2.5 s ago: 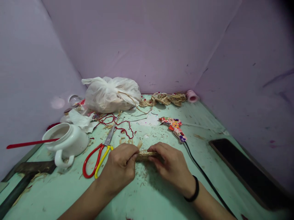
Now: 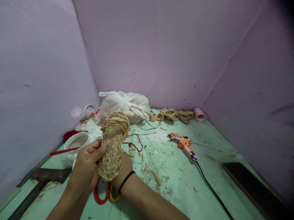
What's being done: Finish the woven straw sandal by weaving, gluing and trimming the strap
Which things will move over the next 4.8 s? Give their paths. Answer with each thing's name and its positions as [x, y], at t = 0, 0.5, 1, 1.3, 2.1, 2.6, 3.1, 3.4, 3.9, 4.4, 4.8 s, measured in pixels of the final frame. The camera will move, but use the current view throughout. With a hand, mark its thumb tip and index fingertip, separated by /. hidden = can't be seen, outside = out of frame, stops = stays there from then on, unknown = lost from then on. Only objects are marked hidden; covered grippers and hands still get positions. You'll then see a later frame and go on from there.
woven straw sandal: [113, 145] [138, 167] [161, 161] [159, 167] [161, 165] [164, 163] [158, 157] [156, 154] [157, 157] [159, 159] [160, 160]
left hand: [114, 146]/[109, 141] [141, 162]/[139, 161] [156, 160]/[155, 161] [156, 161]/[155, 154] [168, 176]/[167, 178] [169, 178]/[167, 172] [150, 158]/[145, 144] [144, 153]/[143, 147] [148, 160]/[145, 157] [149, 163]/[147, 165] [149, 165]/[147, 164]

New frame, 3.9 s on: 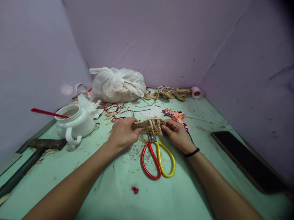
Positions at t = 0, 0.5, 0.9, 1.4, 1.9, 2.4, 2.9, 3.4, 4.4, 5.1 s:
woven straw sandal: [148, 126] [151, 129] [151, 130] [152, 129] [156, 128] [157, 129] [157, 129] [158, 129] [160, 133] [146, 123]
left hand: [139, 129]/[137, 127] [140, 132]/[139, 134] [141, 133]/[139, 134] [140, 133]/[139, 133] [145, 131]/[142, 132] [147, 133]/[144, 134] [146, 132]/[144, 132] [146, 133]/[144, 132] [145, 135]/[147, 135] [140, 130]/[135, 130]
right hand: [160, 127]/[160, 128] [161, 129]/[159, 129] [161, 130]/[159, 131] [161, 130]/[159, 131] [167, 127]/[162, 126] [167, 129]/[164, 129] [167, 129]/[163, 129] [167, 130]/[164, 130] [167, 131]/[165, 129] [154, 144]/[157, 143]

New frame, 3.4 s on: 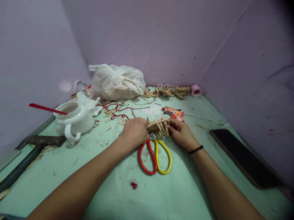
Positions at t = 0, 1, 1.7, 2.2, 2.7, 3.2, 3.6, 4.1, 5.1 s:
woven straw sandal: [157, 126] [159, 130] [145, 121] [147, 121] [143, 112] [133, 130] [139, 132] [135, 139] [144, 150]
scissors with red and yellow handles: [154, 148] [154, 148] [154, 148] [152, 146] [153, 155] [157, 142] stops
left hand: [145, 130]/[143, 130] [144, 132]/[146, 132] [139, 127]/[135, 127] [142, 127]/[139, 128] [148, 114]/[144, 114] [131, 124]/[134, 129] [139, 129]/[142, 128] [112, 118]/[113, 114] [120, 129]/[131, 130]
right hand: [166, 127]/[164, 128] [166, 129]/[164, 127] [153, 141]/[156, 141] [155, 137]/[153, 142] [154, 142]/[150, 146] [167, 126]/[164, 128] [141, 148]/[139, 139] [159, 144]/[150, 140] [165, 128]/[153, 139]

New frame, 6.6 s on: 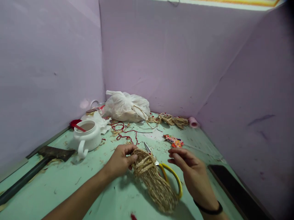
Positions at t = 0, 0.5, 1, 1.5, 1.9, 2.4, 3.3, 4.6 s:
woven straw sandal: [154, 180] [152, 192] [150, 193] [151, 193] [150, 192] [146, 185] [143, 176] [144, 182]
floral patterned hot glue gun: [174, 141] [174, 141] [174, 141] [174, 141] [174, 141] [176, 143] [181, 153] [167, 170]
left hand: [141, 157]/[141, 157] [144, 162]/[143, 162] [144, 161]/[143, 163] [146, 163]/[146, 164] [144, 161]/[143, 162] [140, 155]/[140, 154] [134, 150]/[134, 148] [135, 153]/[135, 154]
right hand: [173, 155]/[171, 152] [158, 169]/[155, 160] [157, 169]/[154, 160] [159, 171]/[158, 169] [168, 161]/[165, 152] [177, 153]/[180, 156] [180, 167]/[177, 161] [167, 184]/[160, 174]

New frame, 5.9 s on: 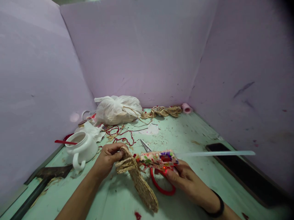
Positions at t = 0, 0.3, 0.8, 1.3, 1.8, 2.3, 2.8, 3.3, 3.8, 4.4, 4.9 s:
woven straw sandal: [139, 180] [139, 180] [139, 180] [139, 179] [139, 180] [140, 180] [142, 165] [136, 157] [134, 158] [133, 159] [137, 157]
floral patterned hot glue gun: [160, 161] [160, 162] [161, 162] [165, 162] [162, 163] [162, 163] [171, 149] [167, 154] [165, 153] [166, 154] [184, 131]
left hand: [126, 153]/[127, 154] [127, 154]/[128, 154] [126, 154]/[128, 154] [125, 154]/[127, 154] [126, 154]/[127, 154] [127, 153]/[129, 153] [126, 151]/[128, 147] [125, 155]/[128, 152] [123, 159]/[129, 153] [123, 159]/[129, 153] [120, 148]/[122, 144]
right hand: [164, 170]/[151, 165] [161, 171]/[153, 171] [162, 173]/[154, 169] [167, 173]/[156, 165] [165, 174]/[155, 169] [163, 174]/[157, 173] [169, 157]/[173, 168] [160, 165]/[159, 164] [156, 166]/[152, 154] [156, 165]/[154, 154] [178, 140]/[185, 154]

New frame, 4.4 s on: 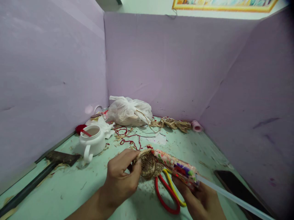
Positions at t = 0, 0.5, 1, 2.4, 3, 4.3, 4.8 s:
woven straw sandal: [149, 165] [150, 164] [142, 175] [154, 153] [158, 156] [153, 166] [150, 157]
floral patterned hot glue gun: [178, 168] [199, 149] [171, 145] [170, 143] stops
left hand: [139, 162]/[145, 158] [135, 151]/[136, 147] [139, 147]/[137, 147] [146, 155]/[146, 156] [148, 158]/[146, 159] [148, 157]/[159, 149] [149, 139]/[151, 141]
right hand: [172, 178]/[168, 165] [196, 158]/[200, 173] [175, 143]/[181, 148] [163, 154]/[162, 151] [165, 158]/[164, 158] [166, 159]/[162, 160] [166, 158]/[164, 158]

